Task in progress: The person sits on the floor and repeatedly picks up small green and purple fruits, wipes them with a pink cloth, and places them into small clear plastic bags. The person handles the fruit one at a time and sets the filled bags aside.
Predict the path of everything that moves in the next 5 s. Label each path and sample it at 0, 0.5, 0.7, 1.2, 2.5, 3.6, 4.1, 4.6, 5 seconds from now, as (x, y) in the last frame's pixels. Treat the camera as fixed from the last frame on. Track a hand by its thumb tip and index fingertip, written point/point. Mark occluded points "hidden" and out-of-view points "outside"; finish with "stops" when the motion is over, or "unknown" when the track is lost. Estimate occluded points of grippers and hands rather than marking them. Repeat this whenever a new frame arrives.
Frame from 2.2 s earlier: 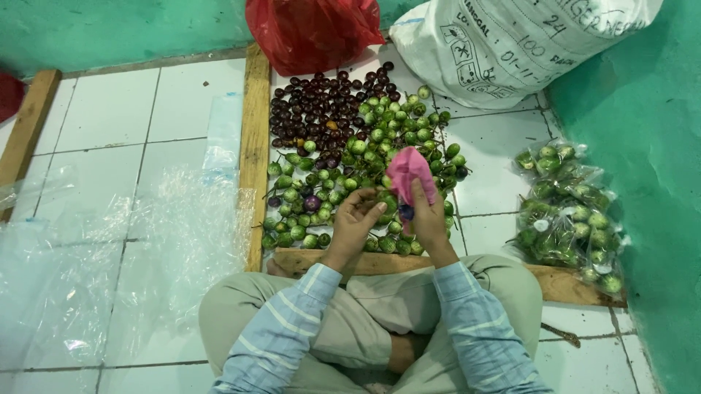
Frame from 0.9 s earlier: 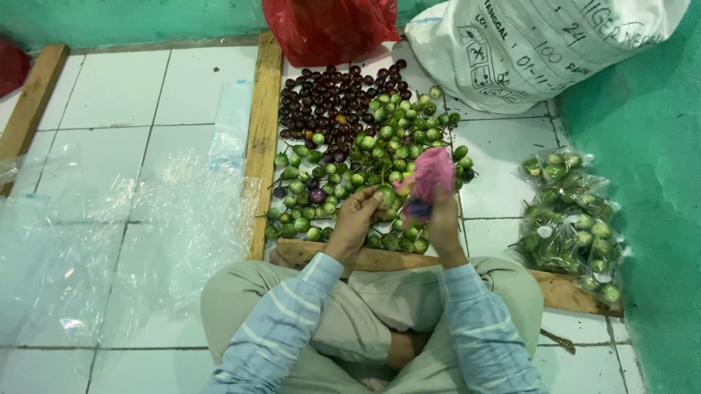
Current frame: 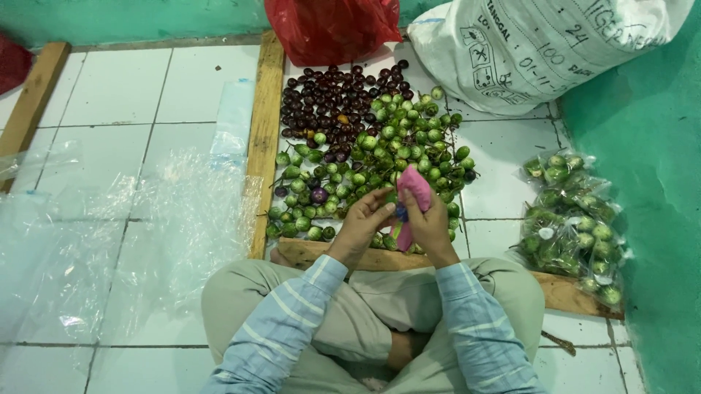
pink cloth: (413, 195) (397, 198) (417, 194) (412, 198) (409, 202) (447, 204) (466, 190) (459, 190) (401, 183)
small green eggplant: (391, 202) (391, 204) (391, 206) hidden hidden hidden hidden hidden (364, 264)
left hand: (395, 205)/(394, 188) (382, 205)/(389, 203) (390, 198)/(384, 195) (407, 228)/(401, 224) (394, 230)/(387, 219) (356, 252)/(349, 261) (389, 223)/(388, 210) (389, 223)/(389, 211) (404, 218)/(403, 199)
right hand: (404, 194)/(401, 202) (386, 206)/(391, 200) (419, 179)/(414, 175) (397, 198)/(401, 208) (394, 206)/(397, 205) (481, 182)/(462, 178) (512, 189)/(491, 174) (493, 176)/(478, 167) (388, 204)/(398, 177)

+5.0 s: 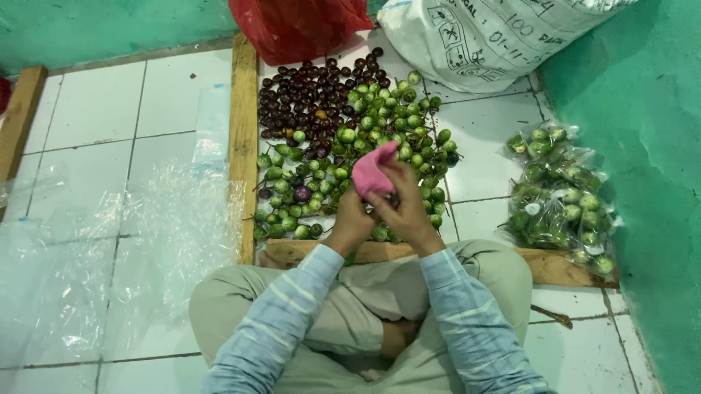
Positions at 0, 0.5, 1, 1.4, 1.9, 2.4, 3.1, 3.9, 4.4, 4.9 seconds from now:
pink cloth: (373, 172) (410, 166) (378, 177) (388, 174) (387, 176) (398, 177) (387, 180) (373, 183) (412, 172) (403, 176)
left hand: (383, 206)/(380, 187) (384, 199)/(382, 169) (375, 189)/(380, 184) (381, 184)/(385, 190) (378, 190)/(385, 181) (369, 181)/(372, 176) (372, 194)/(377, 186) (366, 196)/(371, 197) (377, 246)/(362, 242) (365, 254)/(359, 256)
right hand: (363, 194)/(370, 166) (414, 153)/(410, 162) (373, 185)/(375, 172) (390, 175)/(389, 190) (379, 185)/(384, 171) (400, 167)/(387, 183) (385, 181)/(379, 183) (373, 192)/(372, 188) (407, 179)/(407, 172) (397, 185)/(399, 177)

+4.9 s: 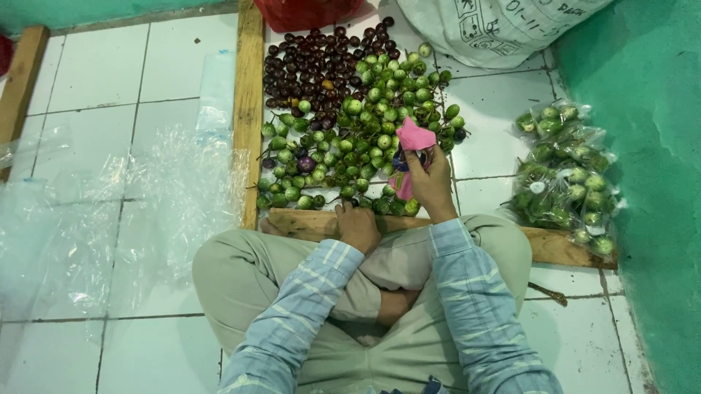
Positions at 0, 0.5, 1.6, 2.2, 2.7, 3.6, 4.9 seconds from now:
pink cloth: (413, 144) (427, 148) (390, 149) (403, 145) (402, 151) (402, 155) (396, 152)
small pale green eggplant: hidden hidden hidden (381, 147) (378, 159) (379, 165) hidden
left hand: (370, 225)/(364, 227) (357, 188)/(343, 192) (389, 172)/(382, 137) (377, 157)/(380, 135) (374, 156)/(384, 152) (371, 154)/(378, 161) (380, 165)/(380, 157)
right hand: (406, 153)/(409, 146) (449, 126)/(429, 128) (379, 161)/(379, 149) (401, 139)/(383, 146) (395, 152)/(391, 155) (410, 149)/(400, 145) (393, 154)/(385, 156)

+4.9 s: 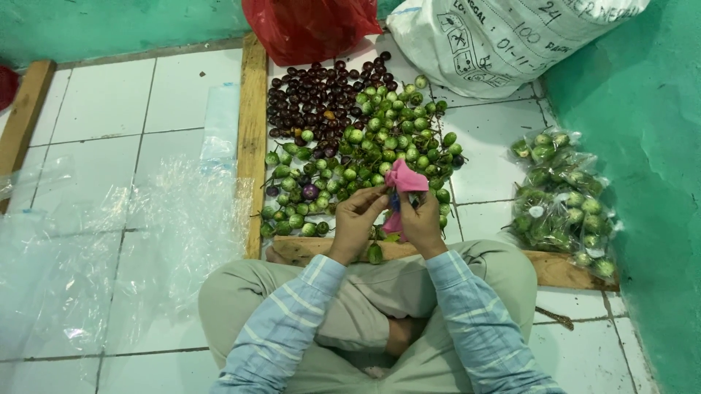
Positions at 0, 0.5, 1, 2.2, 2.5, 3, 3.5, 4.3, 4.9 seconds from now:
pink cloth: (403, 184) (389, 187) (383, 187) (395, 190) (416, 184) (404, 209) (405, 216) (415, 213) (415, 213)
left hand: (387, 196)/(387, 188) (372, 191)/(375, 189) (368, 192)/(375, 188) (387, 205)/(383, 198) (379, 211)/(374, 205) (338, 236)/(334, 234) (338, 246)/(329, 243) (259, 229)/(250, 223) (185, 259)/(175, 248)
right hand: (400, 185)/(392, 187) (382, 195)/(374, 193) (369, 200)/(376, 191) (390, 193)/(382, 200) (409, 178)/(412, 178) (392, 227)/(409, 213) (403, 219)/(421, 202) (286, 241)/(286, 230) (186, 246)/(189, 238)

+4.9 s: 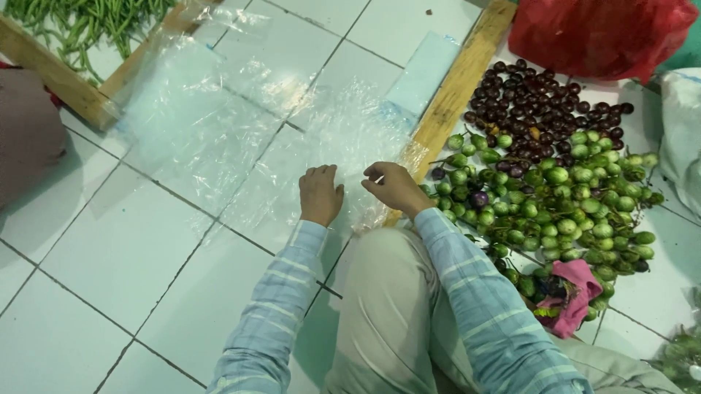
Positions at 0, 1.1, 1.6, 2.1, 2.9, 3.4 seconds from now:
small clear plastic bag: hidden (589, 199) (598, 244) (581, 223) (589, 261) (563, 242)
left hand: (339, 187)/(334, 171) (584, 246)/(572, 223) (560, 263)/(549, 270) (569, 244)/(568, 254) (563, 266)/(572, 254) (547, 230)/(548, 237)
right hand: (364, 183)/(364, 175) (552, 235)/(564, 238) (596, 271)/(601, 270) (591, 271)/(597, 265) (614, 277)/(636, 267) (574, 268)/(578, 265)

